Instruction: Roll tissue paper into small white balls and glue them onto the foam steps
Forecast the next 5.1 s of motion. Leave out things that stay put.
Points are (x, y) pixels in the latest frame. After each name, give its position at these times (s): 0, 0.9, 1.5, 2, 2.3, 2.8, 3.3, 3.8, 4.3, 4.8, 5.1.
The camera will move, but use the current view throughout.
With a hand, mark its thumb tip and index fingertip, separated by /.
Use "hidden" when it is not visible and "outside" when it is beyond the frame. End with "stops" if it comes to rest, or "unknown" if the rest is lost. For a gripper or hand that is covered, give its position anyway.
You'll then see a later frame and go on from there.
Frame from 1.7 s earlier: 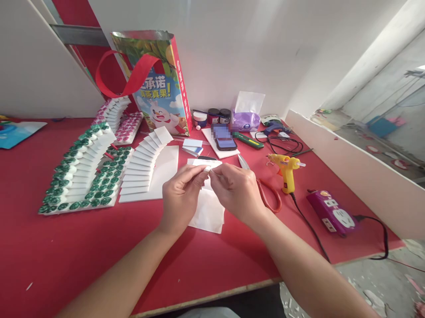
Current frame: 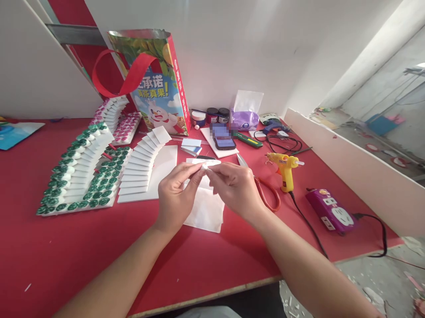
white tissue piece: (205, 168) (224, 190) (223, 187) (205, 166) (208, 168) (207, 169) (223, 185) (208, 168) (216, 173) (211, 180) (221, 181)
right hand: (207, 171)/(203, 179) (215, 162)/(202, 176) (203, 172)/(201, 170) (206, 171)/(208, 184) (208, 170)/(209, 181) (207, 171)/(208, 182) (210, 164)/(205, 177) (209, 170)/(213, 180) (210, 173)/(210, 176) (209, 172)/(204, 178) (215, 157)/(199, 170)

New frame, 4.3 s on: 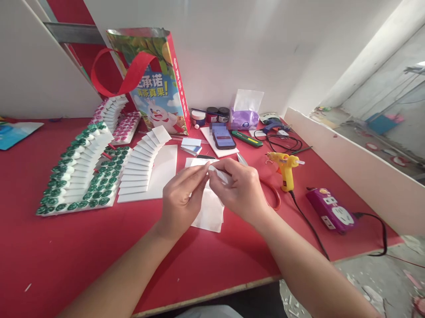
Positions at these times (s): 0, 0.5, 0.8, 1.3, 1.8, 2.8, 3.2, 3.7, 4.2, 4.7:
white tissue piece: (216, 172) (212, 180) (221, 180) (204, 165) (204, 166) (202, 165) (208, 165) (205, 166) (214, 172) (203, 166)
left hand: (205, 176)/(217, 165) (207, 174)/(215, 161) (205, 170)/(209, 164) (204, 169)/(205, 161) (205, 173)/(209, 163) (203, 170)/(210, 164) (206, 173)/(214, 162) (207, 173)/(214, 164) (200, 166)/(202, 160) (204, 167)/(204, 158)
right hand: (210, 173)/(210, 176) (209, 171)/(204, 177) (215, 157)/(199, 170) (206, 168)/(199, 173) (208, 170)/(208, 180) (209, 169)/(207, 178) (210, 168)/(208, 178) (210, 171)/(205, 179) (215, 152)/(203, 166) (209, 169)/(201, 173)

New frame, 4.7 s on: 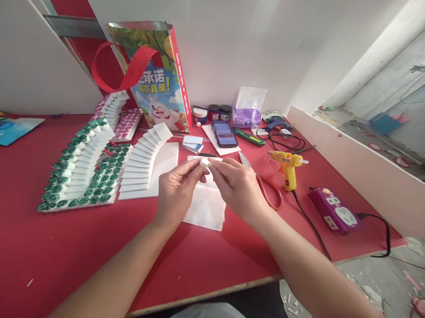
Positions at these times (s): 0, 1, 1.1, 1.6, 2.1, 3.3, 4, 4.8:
white tissue piece: (205, 164) (202, 173) (176, 180) (162, 201) (214, 190) (215, 176) (211, 173) (204, 168)
left hand: (206, 166)/(206, 156) (196, 163)/(195, 165) (192, 160)/(189, 164) (188, 163)/(182, 178) (203, 175)/(206, 170) (204, 167)/(207, 161) (204, 167)/(209, 160) (204, 170)/(207, 163)
right hand: (211, 167)/(203, 171) (220, 150)/(196, 166) (231, 139)/(199, 167) (221, 148)/(215, 185) (205, 165)/(203, 189) (209, 162)/(209, 179) (208, 168)/(208, 178) (209, 171)/(207, 182)

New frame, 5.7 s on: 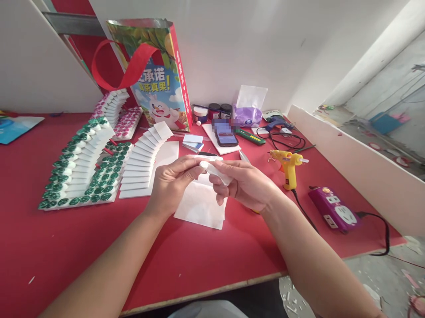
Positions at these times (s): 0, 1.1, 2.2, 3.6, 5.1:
white tissue piece: (214, 171) (208, 166) stops
left hand: (205, 168)/(208, 161) (210, 170)/(209, 165) (206, 168)/(207, 163) (211, 172)/(215, 167) (208, 169)/(211, 167)
right hand: (213, 161)/(204, 169) (215, 169)/(210, 178) (210, 164)/(205, 169) (213, 170)/(210, 177) (210, 168)/(209, 176)

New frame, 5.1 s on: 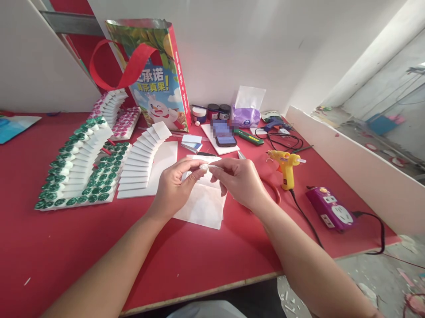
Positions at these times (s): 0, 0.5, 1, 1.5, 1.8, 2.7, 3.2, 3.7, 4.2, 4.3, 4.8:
left hand: (207, 169)/(210, 167) (208, 170)/(206, 166) (209, 171)/(210, 164) (206, 169)/(208, 164) (204, 173)/(202, 174) (200, 168)/(207, 163) stops
right hand: (209, 168)/(208, 176) (211, 173)/(208, 178) (212, 172)/(207, 177) (208, 171)/(212, 168) (204, 174)/(208, 169) (213, 154)/(209, 167) (208, 165)/(215, 171) (207, 170)/(211, 171) (213, 170)/(215, 178) (210, 169)/(212, 174) (212, 160)/(211, 167)

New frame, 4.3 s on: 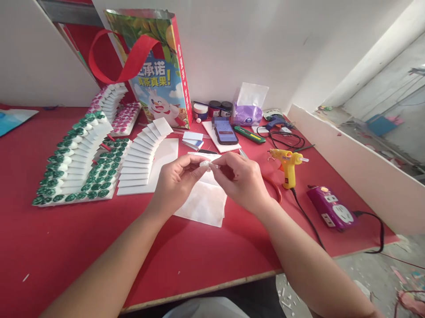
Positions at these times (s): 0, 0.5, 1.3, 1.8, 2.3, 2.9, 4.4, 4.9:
white tissue piece: (207, 165) (210, 167) (207, 165) (207, 165) (204, 167) (204, 166) (224, 180) (226, 184)
left hand: (210, 168)/(211, 162) (205, 167)/(213, 162) (213, 168)/(213, 163) (211, 168)/(214, 161) (211, 170)/(207, 168) (211, 170)/(206, 169) (220, 183)/(227, 179) (225, 187)/(229, 184)
right hand: (213, 167)/(215, 172) (215, 158)/(214, 165) (217, 167)/(217, 173) (217, 170)/(214, 177) (217, 171)/(208, 171) (213, 171)/(209, 178) (217, 180)/(219, 180) (224, 187)/(228, 183)

